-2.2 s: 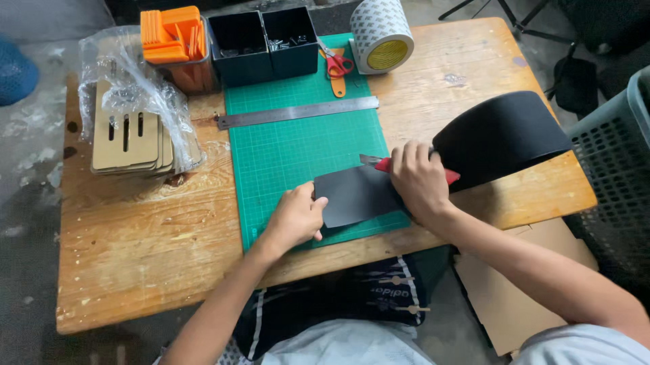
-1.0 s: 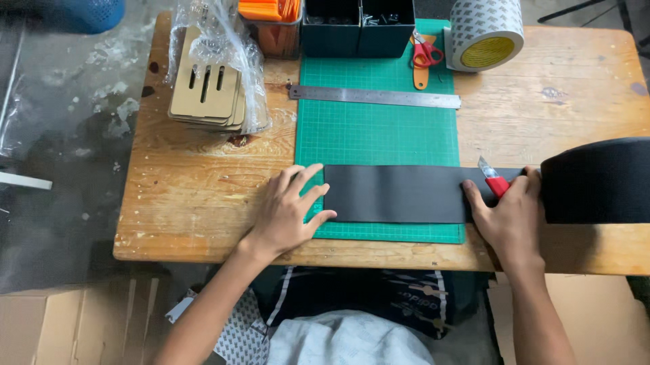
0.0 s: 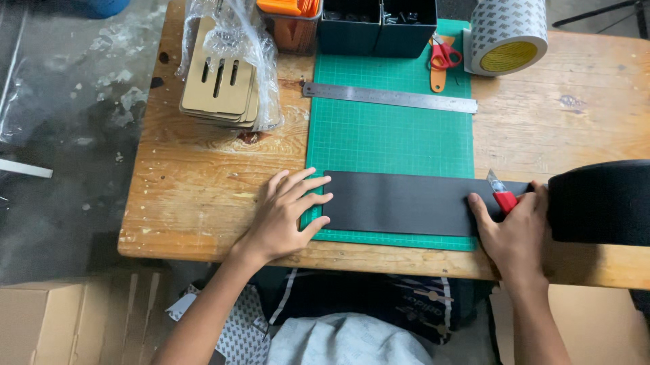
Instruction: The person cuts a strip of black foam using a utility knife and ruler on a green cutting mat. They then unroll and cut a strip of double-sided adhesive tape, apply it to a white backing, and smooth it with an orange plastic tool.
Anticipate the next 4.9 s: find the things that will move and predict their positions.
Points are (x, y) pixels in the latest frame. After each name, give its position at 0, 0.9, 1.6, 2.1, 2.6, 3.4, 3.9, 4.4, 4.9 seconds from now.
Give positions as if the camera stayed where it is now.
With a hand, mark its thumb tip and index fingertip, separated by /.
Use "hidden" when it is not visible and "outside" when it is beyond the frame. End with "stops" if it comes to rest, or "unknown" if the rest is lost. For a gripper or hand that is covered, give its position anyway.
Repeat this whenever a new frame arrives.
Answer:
red utility knife: (508, 204) (515, 206) (513, 200) (516, 201) (518, 200) (529, 207) (520, 203) (507, 197) (517, 202)
left hand: (327, 219)/(330, 201) (328, 216)/(333, 197) (329, 212)/(337, 187) stops
right hand: (473, 198)/(527, 188) (477, 197)/(534, 188) (485, 194)/(541, 186) (484, 193)/(539, 188) (484, 193)/(539, 186) (486, 191)/(527, 200) (489, 194)/(528, 202) (486, 194)/(526, 203) (489, 196)/(536, 193)

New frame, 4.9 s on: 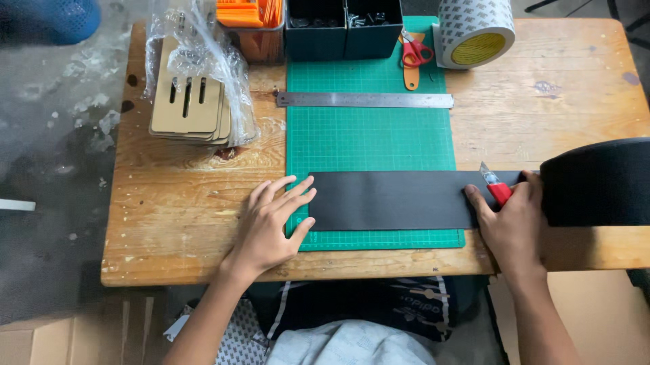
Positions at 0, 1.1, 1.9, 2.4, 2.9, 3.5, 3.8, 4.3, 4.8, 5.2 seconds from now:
red utility knife: (502, 195) (511, 200) (505, 195) (481, 193) (350, 203) (456, 204) (452, 203) (449, 200) (444, 201) (451, 170)
left hand: (313, 219)/(318, 195) (316, 219)/(320, 194) (318, 221)/(324, 195) (317, 221)/(322, 196) (317, 222)/(318, 200) (315, 219)/(321, 194) (316, 217)/(322, 197) (365, 224)/(388, 205) (408, 215)/(421, 210) (402, 216)/(430, 213)
right hand: (473, 191)/(519, 183) (474, 190)/(522, 178) (475, 191)/(518, 184) (472, 194)/(483, 182) (329, 205)/(330, 204) (454, 192)/(453, 192) (459, 191)/(456, 183) (449, 191)/(453, 180) (447, 189)/(451, 186) (424, 138)/(429, 130)

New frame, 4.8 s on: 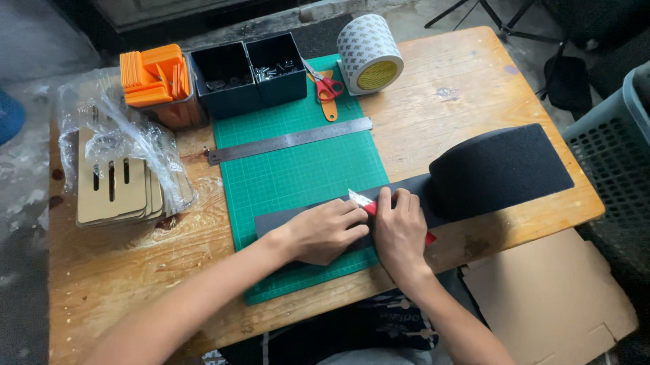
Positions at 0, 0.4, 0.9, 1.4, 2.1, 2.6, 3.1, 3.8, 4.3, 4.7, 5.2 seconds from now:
red utility knife: (388, 215) (386, 186) (331, 136) (358, 196) (423, 276) (419, 269) (411, 266) (406, 265) (406, 268) (425, 287) (435, 295)
steel ruler: (290, 140) (290, 140) (292, 141) (338, 198) (403, 249) (403, 251) (404, 250) (404, 251) (405, 253) stops
left hand: (355, 238)/(367, 231) (350, 241)/(374, 232) (350, 238)/(375, 230) (354, 242)/(358, 237) (355, 235)/(382, 226) (358, 236)/(384, 228) (357, 235)/(385, 226) (366, 232)/(382, 225) (366, 225)/(392, 214) (372, 222)/(393, 211) (373, 222)/(393, 213)
right hand: (388, 204)/(391, 200) (355, 163)/(357, 155) (315, 146)/(319, 128) (365, 235)/(357, 216) (409, 267)/(402, 248) (412, 265)/(401, 238) (409, 265)/(405, 237) (401, 266)/(402, 237) (403, 269)/(403, 238) (412, 285)/(420, 277) (415, 285)/(414, 275)

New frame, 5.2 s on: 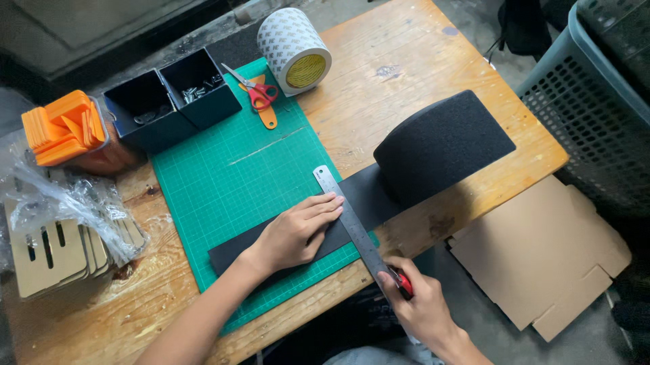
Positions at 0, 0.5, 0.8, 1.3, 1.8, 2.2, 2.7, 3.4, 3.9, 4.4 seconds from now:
red utility knife: (404, 283) (402, 283) (403, 284) (405, 284) (404, 284) (407, 280) (379, 235) (351, 196) (351, 198) (386, 259)
right hand: (382, 278)/(382, 267) (382, 278)/(379, 269) (381, 279)/(380, 271) (383, 278)/(382, 269) (383, 277)/(382, 273) (385, 277)/(401, 269) (369, 239)/(368, 210) (358, 225)/(357, 187) (365, 244)/(361, 200) (392, 296)/(389, 244)

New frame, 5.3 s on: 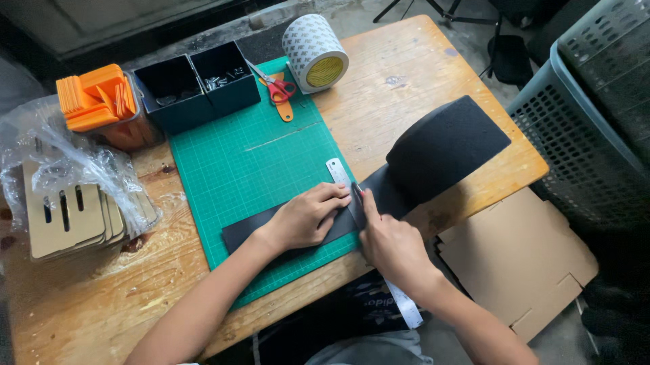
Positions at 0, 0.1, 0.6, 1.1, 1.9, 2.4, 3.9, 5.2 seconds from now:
black foam roll: (447, 148) (447, 148) (447, 148) (447, 148) (370, 82) stops
red utility knife: (362, 201) (369, 216) (424, 236) (473, 168) (349, 89) (342, 162) (346, 212) (336, 152)
steel ruler: (371, 240) (371, 240) (371, 240) (371, 240) (371, 240) (371, 240) (355, 218) (374, 218)
left hand: (332, 216)/(349, 203) (333, 215)/(349, 204) (331, 217)/(348, 205) (329, 217)/(347, 205) (331, 216)/(342, 208) (331, 215)/(344, 208) (328, 213)/(329, 187) (329, 213)/(322, 202)
right hand: (371, 251)/(373, 210) (378, 266)/(380, 223) (434, 223)/(456, 215) (424, 210)/(463, 170) (326, 105)/(360, 96) (353, 182)/(365, 166) (352, 229)/(365, 210) (353, 204)/(359, 183)

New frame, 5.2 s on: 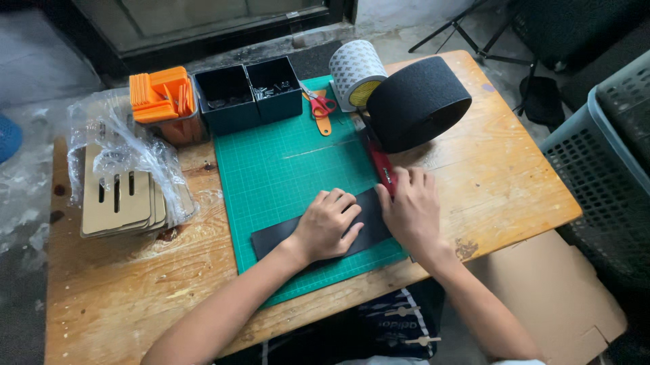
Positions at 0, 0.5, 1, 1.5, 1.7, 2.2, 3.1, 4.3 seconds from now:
black foam strip: (320, 232) (320, 232) (320, 232) (292, 193) (264, 152) stops
steel ruler: (404, 235) (400, 210) (387, 191) stops
patterned double-sided tape roll: (357, 74) (357, 74) (357, 74) (357, 74) (357, 74) (340, 74) (357, 187) (429, 214)
left hand: (360, 225)/(355, 213) (361, 224)/(359, 210) (359, 225)/(359, 208) (289, 215)/(291, 181) (282, 203)/(279, 172) (300, 214)/(303, 198) (316, 230)/(307, 248) (306, 252)/(301, 269)
right hand: (385, 219)/(393, 199) (401, 219)/(393, 206) (377, 214)/(383, 209) (336, 154)/(339, 151) (314, 131)/(321, 131) (355, 87)/(327, 34) (386, 244)/(347, 171) (419, 228)/(452, 179)

